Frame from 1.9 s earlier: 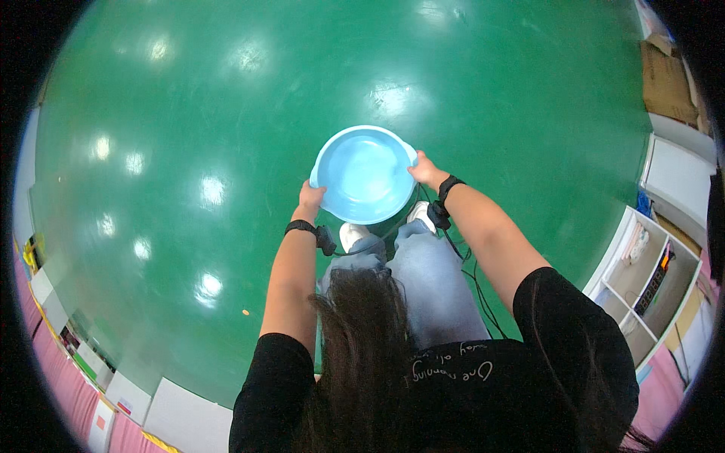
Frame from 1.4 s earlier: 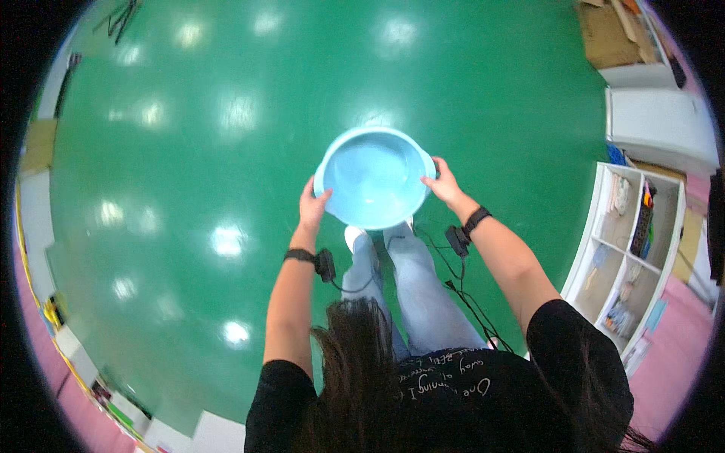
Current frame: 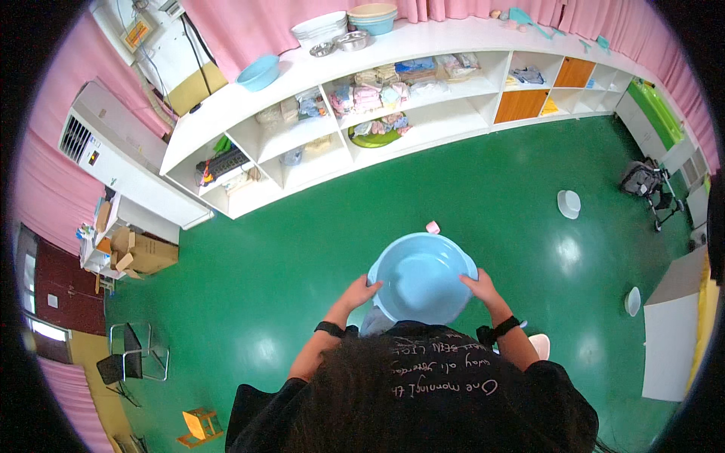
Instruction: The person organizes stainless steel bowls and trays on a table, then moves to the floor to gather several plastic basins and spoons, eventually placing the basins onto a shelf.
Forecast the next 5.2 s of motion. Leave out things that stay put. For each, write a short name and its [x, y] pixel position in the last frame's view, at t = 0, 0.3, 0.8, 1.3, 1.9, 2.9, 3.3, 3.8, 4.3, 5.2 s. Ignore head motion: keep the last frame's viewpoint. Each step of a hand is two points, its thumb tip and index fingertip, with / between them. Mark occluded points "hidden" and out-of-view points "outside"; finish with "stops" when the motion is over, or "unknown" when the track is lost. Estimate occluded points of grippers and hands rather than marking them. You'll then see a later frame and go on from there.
round blue plastic basin: [423, 279] [421, 212] [396, 90] outside outside outside outside outside hidden hidden
left hand: [380, 282]/[371, 282] [386, 223]/[380, 225] [373, 114]/[370, 116] [362, 49]/[364, 49] [362, 65]/[364, 66] [355, 66]/[354, 68] [359, 67]/[357, 67] [433, 236]/[427, 238] [500, 178]/[499, 180] [487, 120]/[484, 121]
right hand: [462, 277]/[466, 272] [462, 226]/[468, 225] [445, 121]/[452, 122] [429, 27]/[431, 32] outside [389, 7]/[393, 12] [393, 6]/[395, 6] [335, 38]/[329, 34] [306, 124]/[305, 126] [471, 187]/[474, 188]

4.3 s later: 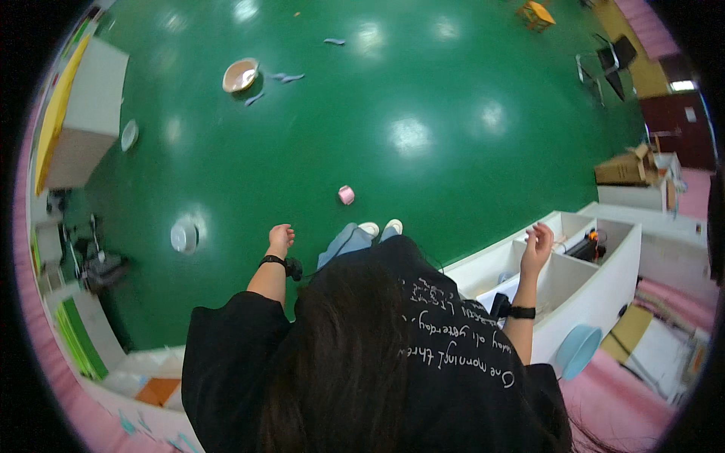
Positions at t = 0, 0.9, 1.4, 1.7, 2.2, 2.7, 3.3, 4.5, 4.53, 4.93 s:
pale blue squarish plastic basin: [185, 236] [185, 236] [185, 236] [185, 236] [185, 236] [185, 236] [185, 239] [195, 178] [196, 177] [201, 174]
peach squarish plastic basin: [240, 76] [240, 76] [240, 76] [240, 76] [240, 76] [240, 76] [232, 77] [191, 120] [189, 123] [172, 139]
left hand: [287, 223]/[288, 223] [297, 314]/[301, 312] [221, 301]/[224, 299] [207, 284]/[211, 283] [176, 233]/[180, 237] [149, 237]/[152, 240] [186, 232]/[177, 241] [181, 191]/[180, 196] [182, 190]/[181, 195] [188, 192]/[188, 196]
right hand: [531, 233]/[533, 229] [334, 150]/[330, 151] [203, 169]/[204, 168] [183, 146]/[185, 145] [189, 175]/[194, 169] [166, 166]/[170, 168] [227, 96]/[229, 92] [212, 123]/[210, 121] [210, 124]/[208, 122] [186, 130]/[186, 130]

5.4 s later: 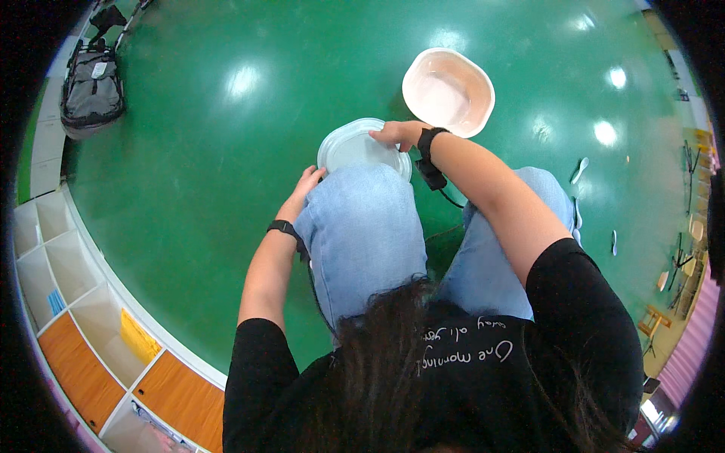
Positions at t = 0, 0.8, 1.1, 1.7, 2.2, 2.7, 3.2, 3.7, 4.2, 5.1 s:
pale blue squarish plastic basin: [362, 149] [350, 55] [414, 55] [448, 91] [442, 95] [503, 73] [576, 142] outside outside outside
left hand: [323, 165]/[315, 166] [324, 91]/[285, 64] [372, 100]/[358, 62] [313, 129]/[310, 114] [301, 154]/[304, 147] [294, 201]/[300, 192] [179, 337]/[186, 324] [54, 190]/[59, 180] unknown
right hand: [368, 131]/[384, 134] [404, 9]/[401, 27] [469, 55]/[465, 57] [481, 116]/[482, 118] [477, 113]/[477, 116] [536, 103]/[535, 103] [636, 178]/[628, 174] unknown

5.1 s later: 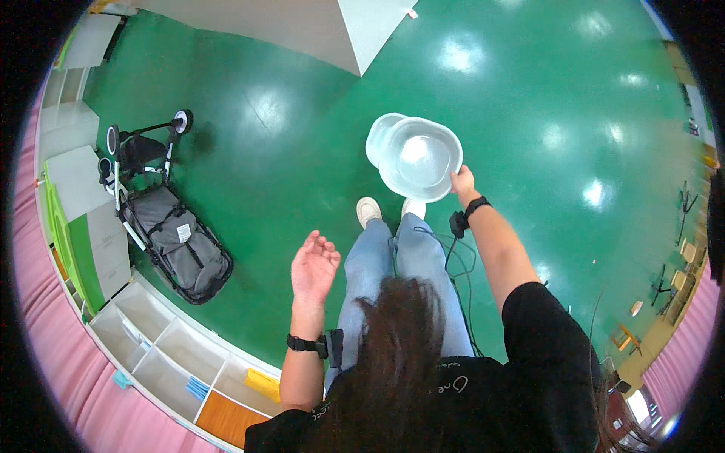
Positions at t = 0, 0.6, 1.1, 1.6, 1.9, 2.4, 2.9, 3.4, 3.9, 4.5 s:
pale blue squarish plastic basin: [420, 160] [390, 151] [406, 151] [521, 260] [538, 319] [521, 361] [552, 364] [568, 371] [604, 363] [647, 343]
left hand: [309, 248]/[313, 239] [316, 234]/[316, 228] [347, 236]/[350, 230] [385, 217]/[391, 212] [412, 215]/[418, 212] [509, 214]/[515, 211] [617, 280]/[616, 282] [649, 277]/[648, 279] [669, 329]/[667, 330] [675, 326]/[673, 327]
right hand: [448, 175]/[450, 171] [415, 163]/[426, 159] [424, 164]/[428, 166] [529, 281]/[526, 281] [538, 349]/[534, 344] [518, 376]/[517, 372] [541, 378]/[540, 374] [562, 379]/[560, 377] [597, 373]/[595, 372] [642, 359]/[643, 352]

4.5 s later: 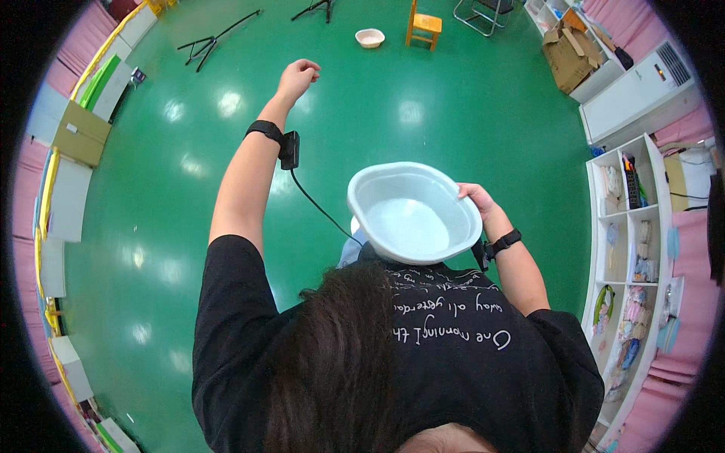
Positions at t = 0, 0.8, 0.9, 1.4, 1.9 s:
pale blue squarish plastic basin: [413, 213] [391, 37] [405, 32] [419, 19] [408, 4]
left hand: [316, 71]/[323, 69] outside outside outside outside
right hand: [460, 196]/[442, 191] [411, 38]/[411, 40] [422, 33]/[421, 36] [439, 13]/[441, 15] [418, 2]/[419, 3]

